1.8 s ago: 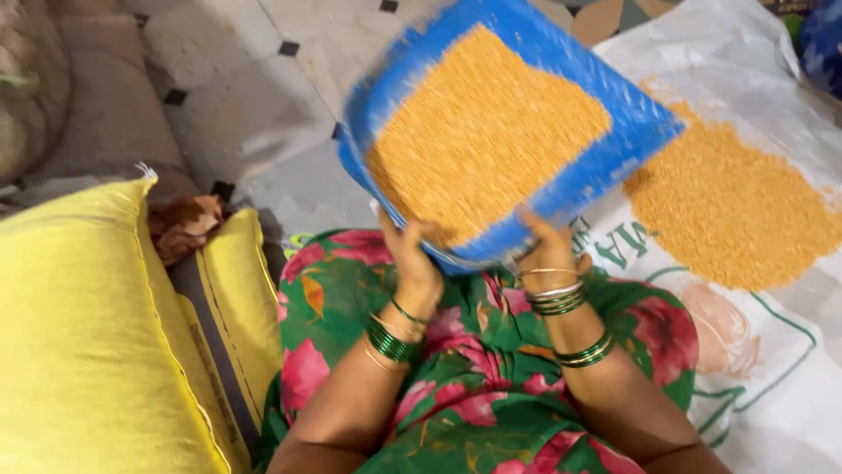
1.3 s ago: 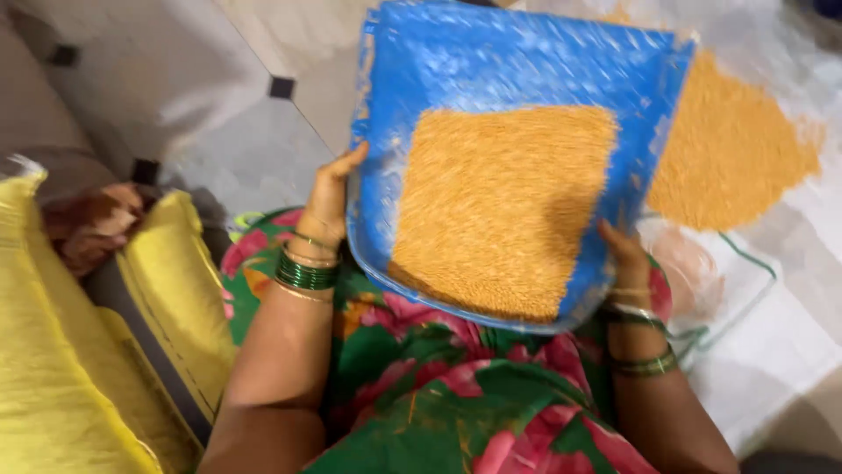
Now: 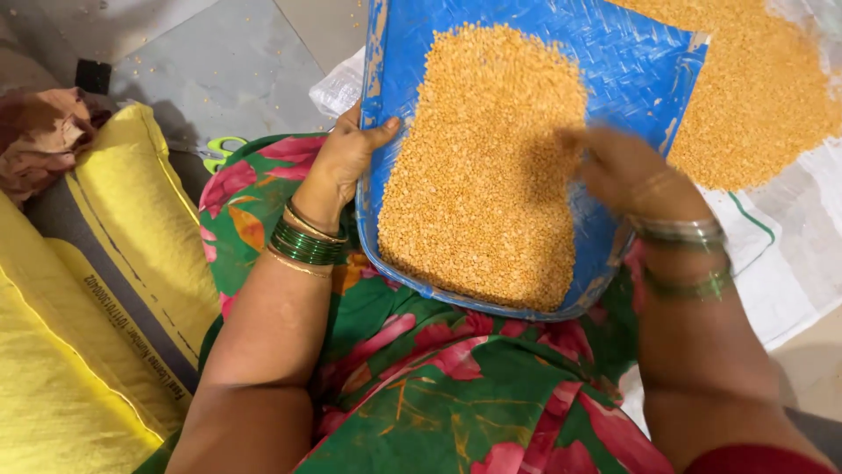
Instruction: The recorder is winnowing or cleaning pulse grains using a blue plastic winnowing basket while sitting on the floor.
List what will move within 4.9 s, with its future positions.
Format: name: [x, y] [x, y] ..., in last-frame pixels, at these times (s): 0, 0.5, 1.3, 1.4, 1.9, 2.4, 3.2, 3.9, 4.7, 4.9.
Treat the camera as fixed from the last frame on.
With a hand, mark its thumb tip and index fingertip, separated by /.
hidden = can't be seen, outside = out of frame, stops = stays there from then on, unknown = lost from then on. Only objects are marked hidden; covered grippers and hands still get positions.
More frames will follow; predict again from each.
blue plastic winnowing basket: [516, 147] [524, 159] [521, 140] [516, 137] [521, 141] [514, 147] [520, 150] [514, 153] [521, 146] [490, 124]
batch of yellow pulse grains: [484, 171] [487, 176] [492, 174] [490, 163] [510, 143] [501, 155] [507, 140] [506, 147] [483, 159] [460, 147]
left hand: [399, 122]/[401, 97] [401, 123]/[403, 93] [408, 113]/[410, 86] [407, 113]/[411, 89] [403, 109]/[405, 83] [402, 110]/[405, 87] [408, 109]/[411, 88] [406, 110]/[409, 89] [371, 94]/[395, 89] [362, 113]/[368, 86]
right hand: [574, 177]/[556, 146] [532, 206]/[487, 178] [512, 127]/[482, 75] [554, 113]/[533, 60] [501, 278]/[461, 265] [580, 230]/[550, 215] [469, 279]/[424, 269] [506, 268]/[476, 249] [612, 219]/[602, 204] [611, 152]/[597, 164]

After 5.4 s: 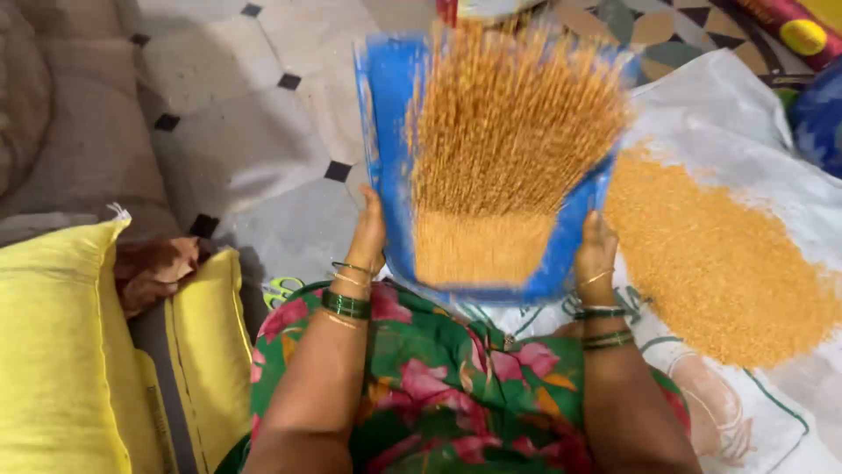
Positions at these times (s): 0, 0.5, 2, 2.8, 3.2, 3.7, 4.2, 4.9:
blue plastic winnowing basket: [489, 165] [520, 147] [497, 201] [551, 157] [501, 206] [505, 201] [523, 168] [504, 184]
batch of yellow pulse grains: [503, 165] [516, 156] [492, 225] [534, 176] [498, 226] [513, 205] [546, 161] [517, 195]
left hand: [363, 183]/[395, 186] [359, 183]/[377, 165] [418, 193]/[419, 199] [435, 202]/[432, 186] [427, 214]/[424, 210] [426, 214]/[423, 210] [422, 206]/[422, 198] [417, 203]/[416, 195]
right hand: [602, 215]/[590, 232] [635, 224]/[613, 243] [593, 219]/[587, 236] [664, 225]/[638, 246] [604, 229]/[596, 247] [601, 231]/[590, 254] [625, 242]/[610, 254] [601, 226]/[588, 248]

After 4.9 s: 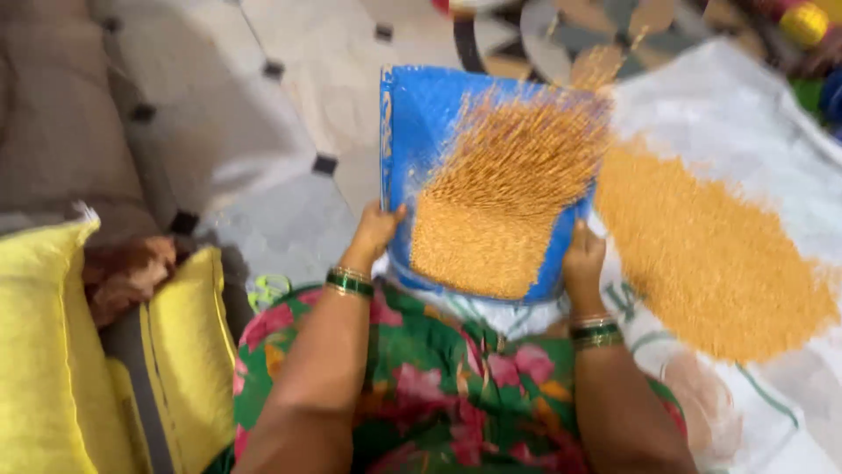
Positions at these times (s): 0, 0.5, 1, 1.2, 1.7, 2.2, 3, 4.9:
blue plastic winnowing basket: [489, 184] [515, 168] [530, 165] [484, 208] [513, 164] [546, 155] [500, 189] [488, 207]
batch of yellow pulse grains: [503, 195] [541, 168] [512, 188] [501, 243] [535, 172] [536, 168] [509, 198] [493, 220]
left hand: [405, 203]/[403, 196] [404, 209]/[405, 200] [445, 201]/[444, 192] [417, 209]/[423, 206] [412, 207]/[413, 204] [418, 203]/[421, 197] [415, 208]/[414, 203] [408, 220]/[405, 215]
right hand: [584, 223]/[572, 245] [616, 241]/[599, 259] [605, 224]/[586, 241] [584, 233]/[574, 239] [623, 225]/[610, 251] [654, 237]/[630, 259] [599, 227]/[592, 246] [585, 233]/[576, 256]

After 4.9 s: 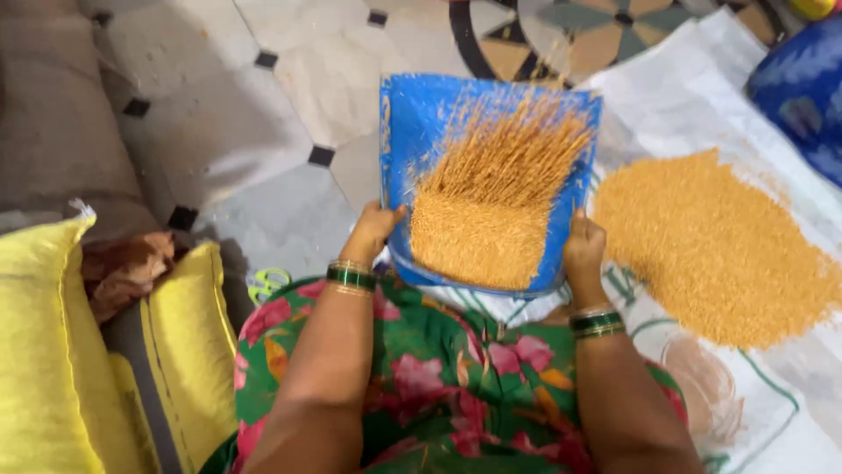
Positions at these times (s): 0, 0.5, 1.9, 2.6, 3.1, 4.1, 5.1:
blue plastic winnowing basket: [484, 184] [514, 122] [576, 241] [513, 258] [515, 258] [512, 256] [523, 263]
batch of yellow pulse grains: [489, 198] [524, 129] [570, 306] [503, 295] [490, 290] [497, 275] [501, 271]
left hand: [404, 198]/[401, 194] [400, 177]/[400, 164] [421, 251]/[441, 231] [428, 272]/[432, 258] [424, 278]/[425, 256] stops
right hand: [581, 208]/[571, 232] [623, 203]/[601, 221] [716, 269]/[678, 283] [603, 332]/[585, 316] [533, 267]/[495, 240] [569, 305]/[551, 290] [562, 338]/[555, 347]

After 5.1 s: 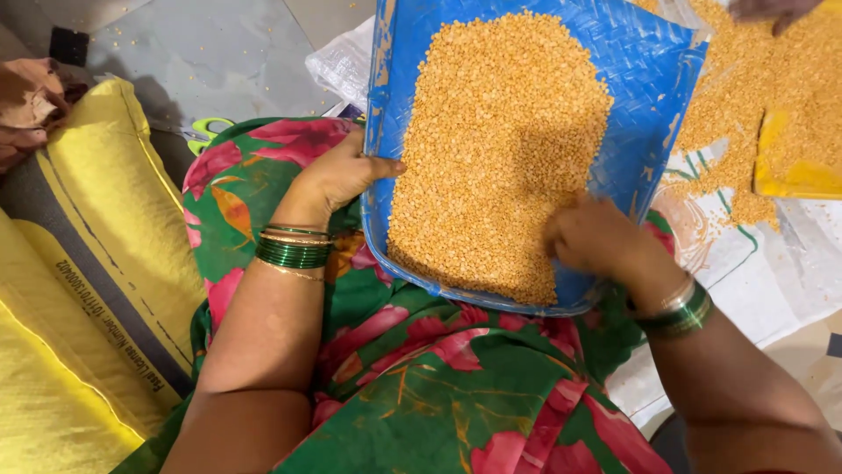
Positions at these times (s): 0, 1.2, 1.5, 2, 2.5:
left hand: [401, 169]/[397, 136] [406, 157]/[412, 138] [410, 159]/[413, 135] [410, 162]/[408, 131] [411, 157]/[417, 139]
right hand: [557, 240]/[547, 247] [517, 266]/[498, 257] [517, 202]/[476, 167] [586, 105]/[573, 66] [647, 168]/[638, 150]

